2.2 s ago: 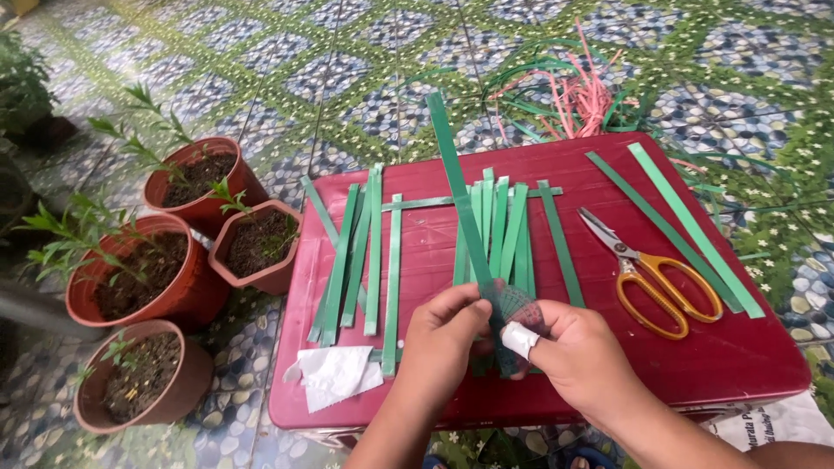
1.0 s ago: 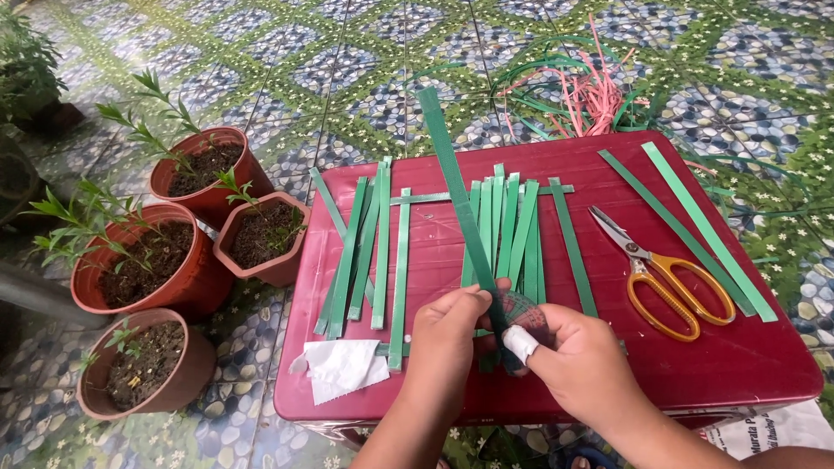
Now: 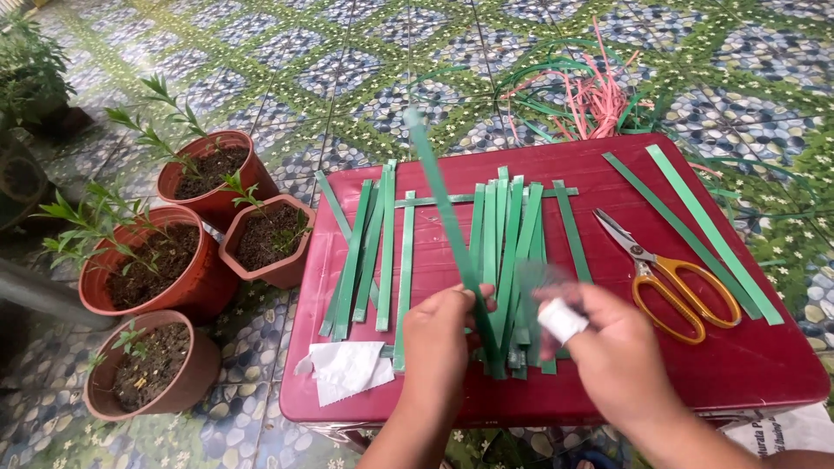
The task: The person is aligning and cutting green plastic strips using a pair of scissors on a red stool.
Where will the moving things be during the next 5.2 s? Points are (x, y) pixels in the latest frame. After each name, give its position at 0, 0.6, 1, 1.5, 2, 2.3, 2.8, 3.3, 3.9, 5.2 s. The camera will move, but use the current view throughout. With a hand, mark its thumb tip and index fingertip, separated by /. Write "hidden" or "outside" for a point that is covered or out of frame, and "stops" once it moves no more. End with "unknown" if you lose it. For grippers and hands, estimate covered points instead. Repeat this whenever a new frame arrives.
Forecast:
dark green plastic strip: (457, 245) (546, 271) (541, 274) (540, 281) (539, 282) (530, 290) (494, 325) (479, 321) (535, 335) (535, 340)
clear plastic protractor: (545, 300) (590, 268) (582, 270) (583, 267) (581, 269) (570, 279) (526, 321) (531, 304) (583, 267) (580, 270)
left hand: (466, 298)/(494, 293) (530, 333)/(549, 355) (529, 332)/(554, 349) (527, 330)/(553, 340) (533, 334)/(550, 356) (513, 316)/(531, 321) (478, 297)/(506, 288) (466, 298)/(494, 290) (526, 338)/(533, 362) (525, 335)/(529, 365)
right hand: (547, 318)/(534, 306) (555, 288)/(553, 276) (548, 293)/(547, 287) (547, 292)/(548, 289) (550, 292)/(548, 288) (541, 304)/(540, 293) (508, 343)/(498, 334) (523, 330)/(513, 317) (549, 292)/(547, 286) (546, 296)/(545, 289)

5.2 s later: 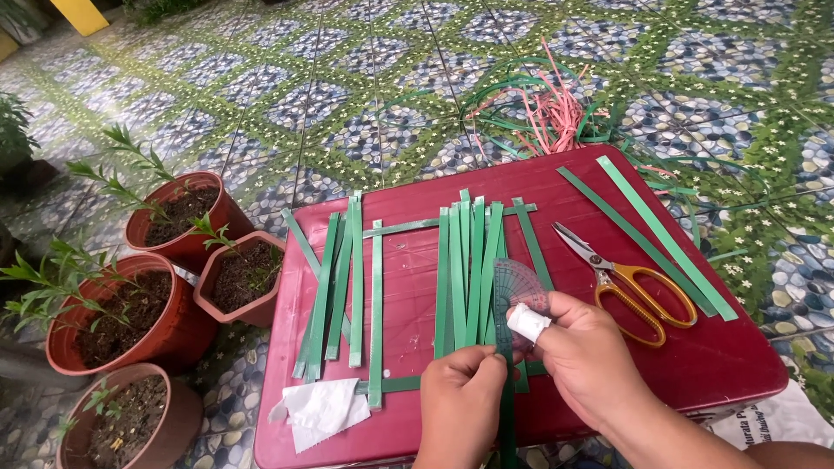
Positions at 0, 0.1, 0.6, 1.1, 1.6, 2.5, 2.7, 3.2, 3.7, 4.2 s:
dark green plastic strip: (504, 362) (505, 363) (459, 359) (475, 355) (483, 358) (525, 325) (562, 352) (518, 349) (389, 330) (436, 272)
clear plastic protractor: (520, 300) (521, 300) (580, 301) (573, 307) stops
left hand: (495, 358)/(501, 388) (494, 361)/(498, 391) (456, 321)/(445, 346) (465, 323)/(467, 324) (478, 330)/(479, 339) (409, 300)/(425, 307) (466, 323)/(485, 327) (386, 294)/(399, 308) (256, 285)/(255, 286) (462, 312)/(477, 307)
right hand: (512, 317)/(510, 310) (512, 317)/(510, 310) (593, 298)/(590, 270) (490, 367)/(478, 381) (493, 368)/(490, 387) (543, 336)/(528, 321) (534, 345)/(502, 322) (544, 351)/(500, 331) (541, 352)/(497, 335) (487, 375)/(478, 372)

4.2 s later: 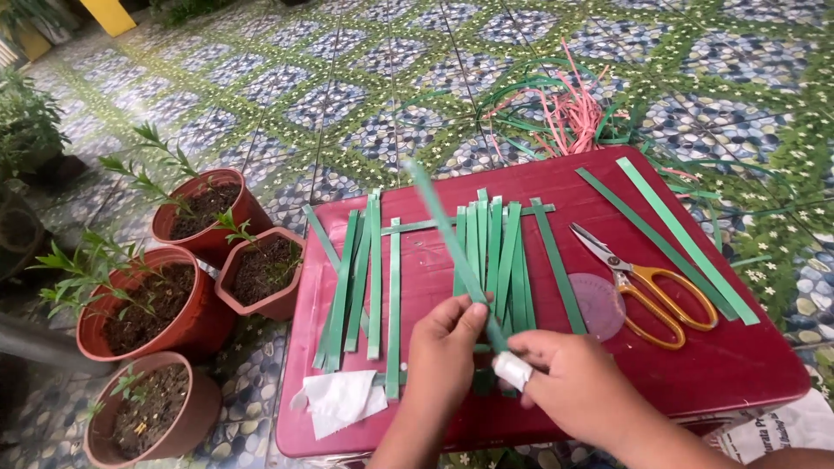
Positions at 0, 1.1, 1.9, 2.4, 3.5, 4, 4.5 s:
dark green plastic strip: (460, 263) (494, 284) stops
light green plastic strip: (375, 274) (372, 272) (378, 255) (533, 285) (488, 278) (495, 285) (506, 303)
left hand: (481, 306)/(494, 302) (363, 329)/(362, 310) (374, 298)/(374, 273) (530, 362)/(538, 352) (424, 292)/(404, 266) (432, 296)/(420, 276) (451, 310)/(437, 282)
right hand: (504, 368)/(495, 365) (558, 307)/(540, 301) (556, 308)/(536, 301) (538, 316)/(514, 305) (593, 301)/(570, 286) (601, 291)/(572, 281) (572, 317)/(553, 286)

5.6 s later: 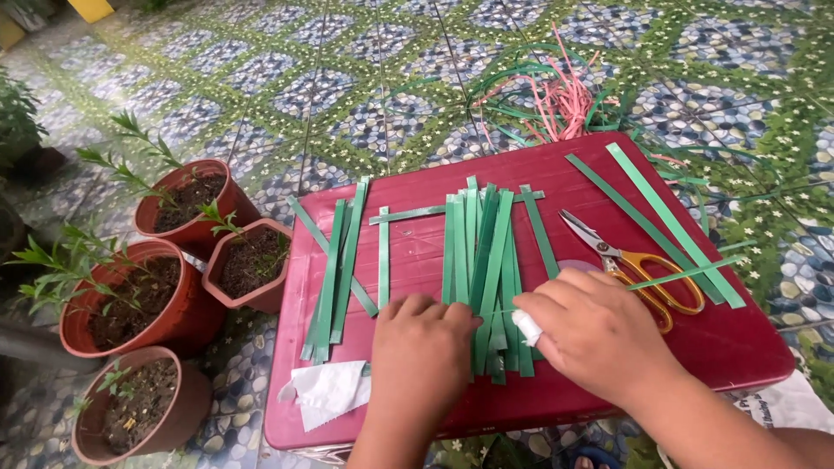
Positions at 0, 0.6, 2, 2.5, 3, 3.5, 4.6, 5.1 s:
light green plastic strip: (606, 292) (592, 299) (500, 317) (474, 331) (444, 335) (443, 322) (430, 336) (400, 335)
left hand: (475, 320)/(459, 332) (475, 325)/(463, 341) (469, 332)/(462, 345) (482, 331)/(472, 339) (484, 320)/(461, 343) (462, 317)/(440, 339) (483, 320)/(495, 292) (470, 305)/(473, 274)
right hand: (543, 317)/(520, 307) (536, 325)/(517, 310) (534, 323)/(517, 308) (529, 324)/(507, 315) (538, 316)/(519, 300) (533, 306)/(524, 275) (527, 316)/(511, 301) (639, 289)/(651, 264)

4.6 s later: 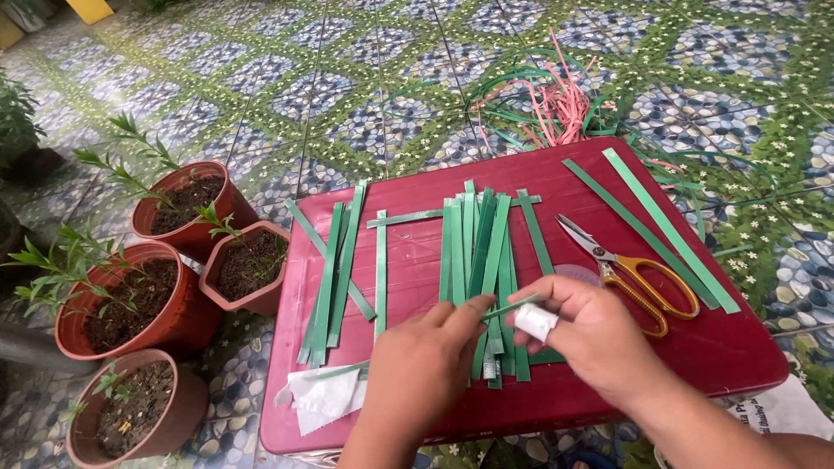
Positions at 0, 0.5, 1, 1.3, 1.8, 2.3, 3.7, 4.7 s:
light green plastic strip: (424, 343) (394, 342) (387, 354) (430, 322) (432, 312) (437, 312) (418, 321) (432, 394)
yellow-handled scissors: (618, 270) (618, 268) (635, 267) (582, 249) (527, 313) (521, 332) (515, 334) (528, 369)
left hand: (477, 326)/(489, 298) (463, 311)/(467, 280) (452, 310)/(449, 294) (445, 310)/(453, 307) (432, 300)/(448, 307) (437, 301)/(450, 307) (439, 310)/(454, 300) (469, 335)/(456, 344)
right hand: (521, 322)/(505, 307) (633, 294)/(645, 269) (640, 279)/(669, 299) (580, 264)/(563, 263) (514, 367)/(522, 347) (506, 371)/(517, 356) (514, 370)/(529, 351) (561, 403)/(515, 403)

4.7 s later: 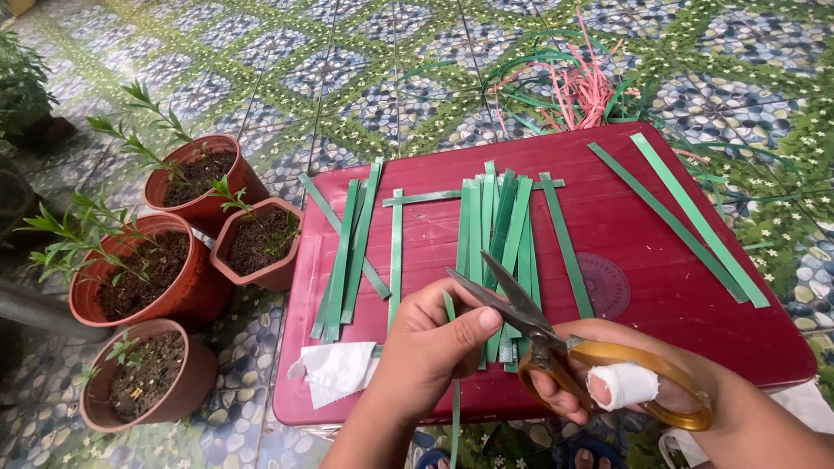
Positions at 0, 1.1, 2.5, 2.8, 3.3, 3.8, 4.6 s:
light green plastic strip: (456, 371) (504, 382) (461, 303) (462, 303) (462, 303) (465, 304) (497, 305)
yellow-handled scissors: (563, 349) (603, 284) (546, 323) (546, 324) (546, 324) (547, 323) (554, 316)
left hand: (497, 313)/(482, 322) (543, 414)/(553, 412) (477, 296)/(482, 318) (478, 298)/(483, 320) (480, 298)/(483, 320) (480, 300)/(486, 324) (495, 307)/(503, 321)
right hand: (596, 385)/(539, 384) (619, 323)/(573, 331) (540, 357)/(565, 343) (541, 354)/(566, 342) (543, 348)/(570, 343) (542, 349)/(578, 342) (549, 331)/(579, 347)

